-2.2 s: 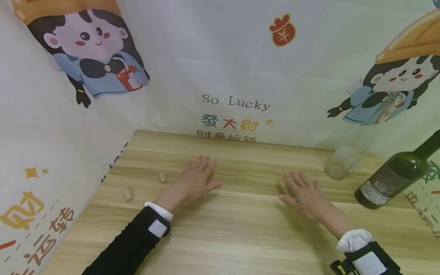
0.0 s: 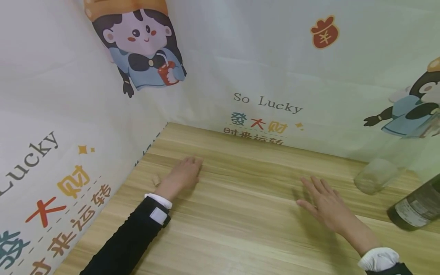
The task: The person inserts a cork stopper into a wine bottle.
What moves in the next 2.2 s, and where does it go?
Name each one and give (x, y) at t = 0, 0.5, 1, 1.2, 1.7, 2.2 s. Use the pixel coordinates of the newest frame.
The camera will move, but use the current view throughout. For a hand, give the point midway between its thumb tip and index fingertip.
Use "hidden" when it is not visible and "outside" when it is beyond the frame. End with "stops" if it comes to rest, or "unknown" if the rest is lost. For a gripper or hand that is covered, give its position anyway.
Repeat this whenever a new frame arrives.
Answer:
left hand: (197, 167) (188, 171) (192, 171) (201, 164) (221, 150) (237, 145)

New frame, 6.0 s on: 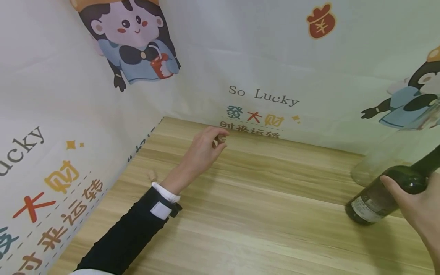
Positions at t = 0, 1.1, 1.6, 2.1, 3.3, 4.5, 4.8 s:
dark green wine bottle: hidden (312, 179) (282, 178) (265, 178) (261, 178) stops
tan cork stopper: (221, 139) (216, 139) (219, 139) (229, 135) (283, 116) (280, 125) (280, 127)
left hand: (222, 140) (217, 139) (220, 138) (228, 135) (279, 117) (276, 127) (274, 133)

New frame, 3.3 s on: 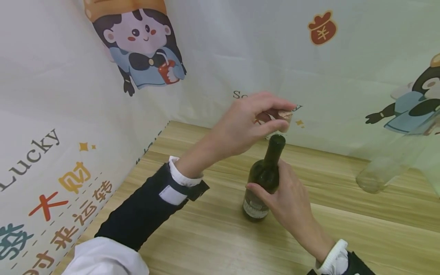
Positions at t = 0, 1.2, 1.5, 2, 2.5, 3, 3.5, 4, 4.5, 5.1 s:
tan cork stopper: (285, 119) (281, 129) (281, 131) (280, 134) (281, 134) hidden hidden hidden hidden (280, 135)
left hand: (281, 120) (278, 131) (275, 136) stops

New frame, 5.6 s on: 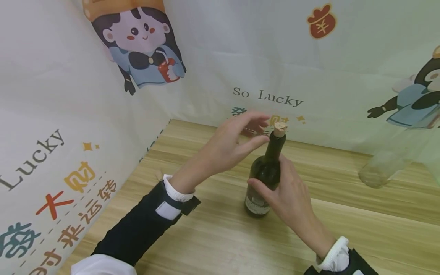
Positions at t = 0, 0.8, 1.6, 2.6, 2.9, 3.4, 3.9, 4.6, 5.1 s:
dark green wine bottle: (265, 177) (265, 179) (266, 177) (250, 169) (242, 163) (222, 150) (204, 138) (188, 124) (186, 120)
tan cork stopper: (280, 129) (280, 129) (279, 127) (260, 120) (248, 114) (222, 101) (200, 90) (180, 77) (178, 74)
left hand: (261, 130) (253, 163) (257, 176) (244, 168) (236, 162) (218, 149) (201, 138) (186, 125) (183, 121)
right hand: (253, 164) (297, 166) (342, 193) (344, 198) (346, 195) (352, 190) (354, 190) stops

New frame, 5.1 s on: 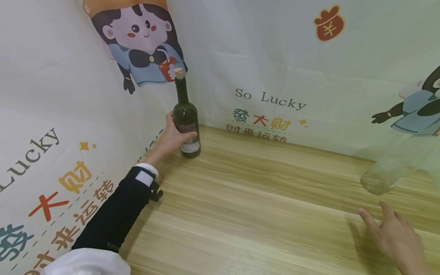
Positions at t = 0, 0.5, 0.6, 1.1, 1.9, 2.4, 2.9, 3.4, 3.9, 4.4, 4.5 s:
left hand: (183, 122) (183, 121) (183, 121) (183, 121) (171, 127) (170, 149) (168, 167) (168, 174) (167, 176) (163, 177) (163, 178)

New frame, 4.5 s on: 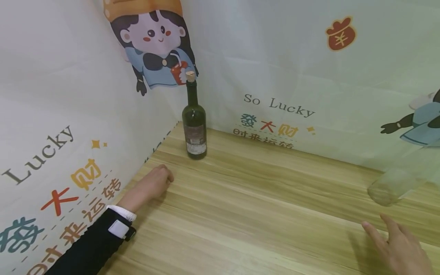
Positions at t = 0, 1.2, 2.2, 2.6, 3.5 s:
tan cork stopper: hidden (196, 190) (233, 189) (245, 184) (251, 170)
left hand: (169, 179) (196, 186) (231, 186) (242, 181) (248, 168)
right hand: (358, 214) (361, 214) (393, 195) (402, 185) (422, 151)

